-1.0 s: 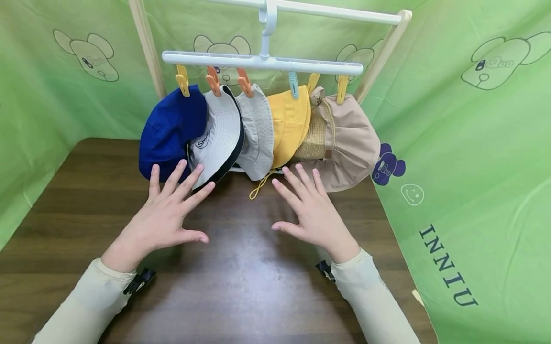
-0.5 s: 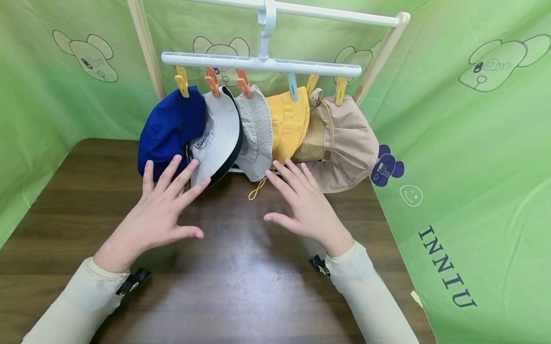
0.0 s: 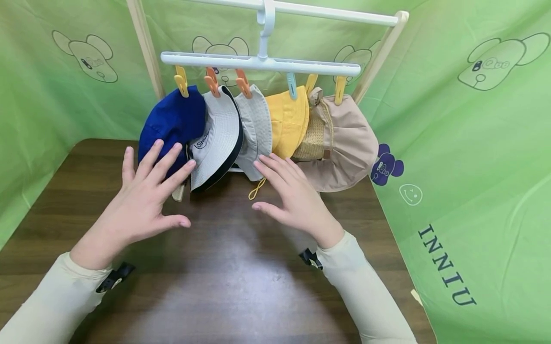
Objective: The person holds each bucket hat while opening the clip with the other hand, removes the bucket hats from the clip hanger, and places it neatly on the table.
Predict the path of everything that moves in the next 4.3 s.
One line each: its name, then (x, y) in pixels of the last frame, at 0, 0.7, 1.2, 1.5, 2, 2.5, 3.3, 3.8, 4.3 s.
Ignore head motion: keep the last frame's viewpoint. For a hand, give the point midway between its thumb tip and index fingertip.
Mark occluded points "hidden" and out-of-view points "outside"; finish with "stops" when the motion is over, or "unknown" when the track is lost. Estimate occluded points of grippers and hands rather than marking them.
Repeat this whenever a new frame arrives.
left hand: (206, 192) (191, 155) (184, 124) (184, 109) (184, 89) (186, 78) (195, 74) (201, 73) (204, 73)
right hand: (268, 184) (257, 161) (251, 148) (244, 140) (233, 133) (221, 126) (215, 123) stops

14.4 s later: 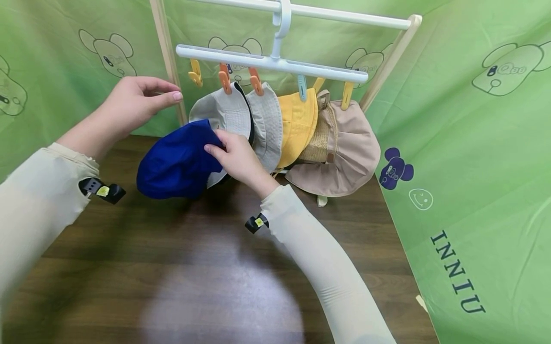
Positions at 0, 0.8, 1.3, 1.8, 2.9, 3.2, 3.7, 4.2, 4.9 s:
blue bucket hat: (178, 161) (174, 159) (169, 158) (167, 157) (149, 146) (145, 149) (133, 157) (121, 162) (120, 196)
left hand: (195, 92) (165, 115) (145, 144) (147, 177) (174, 202) (178, 204) (172, 210) (158, 205) (154, 206)
right hand: (219, 144) (217, 143) (213, 142) (208, 142) (196, 136) (190, 137) (175, 147) (162, 159) (142, 186)

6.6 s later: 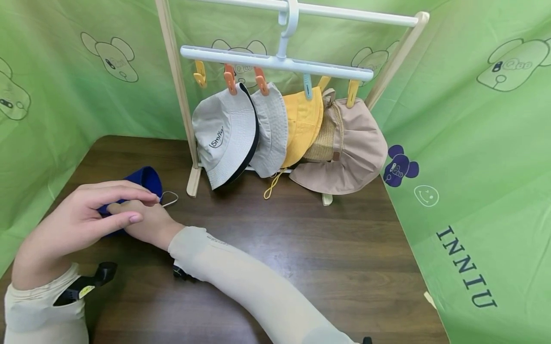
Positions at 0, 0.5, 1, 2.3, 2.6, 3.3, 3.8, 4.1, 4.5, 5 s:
blue bucket hat: hidden hidden (124, 201) hidden (117, 211) stops
left hand: (161, 208) (159, 211) (155, 208) (156, 212) (160, 213) (162, 211) (165, 208) (167, 208) (172, 206) (178, 205)

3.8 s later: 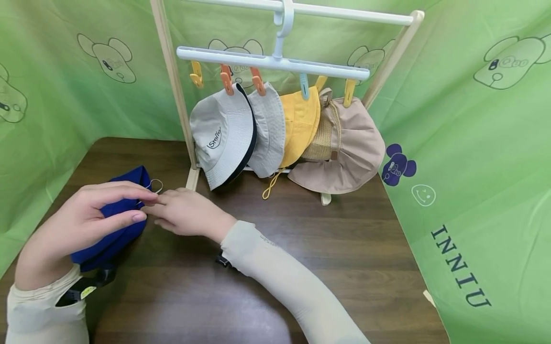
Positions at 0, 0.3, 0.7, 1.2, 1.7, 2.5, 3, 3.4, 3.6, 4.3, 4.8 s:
left hand: (162, 208) (165, 208) (169, 207) (175, 205) (183, 207) (197, 201) (208, 185) (216, 153) (218, 141) (240, 109) (239, 90)
right hand: (165, 215) (180, 207) (206, 196) (237, 189) (257, 180) (275, 166) stops

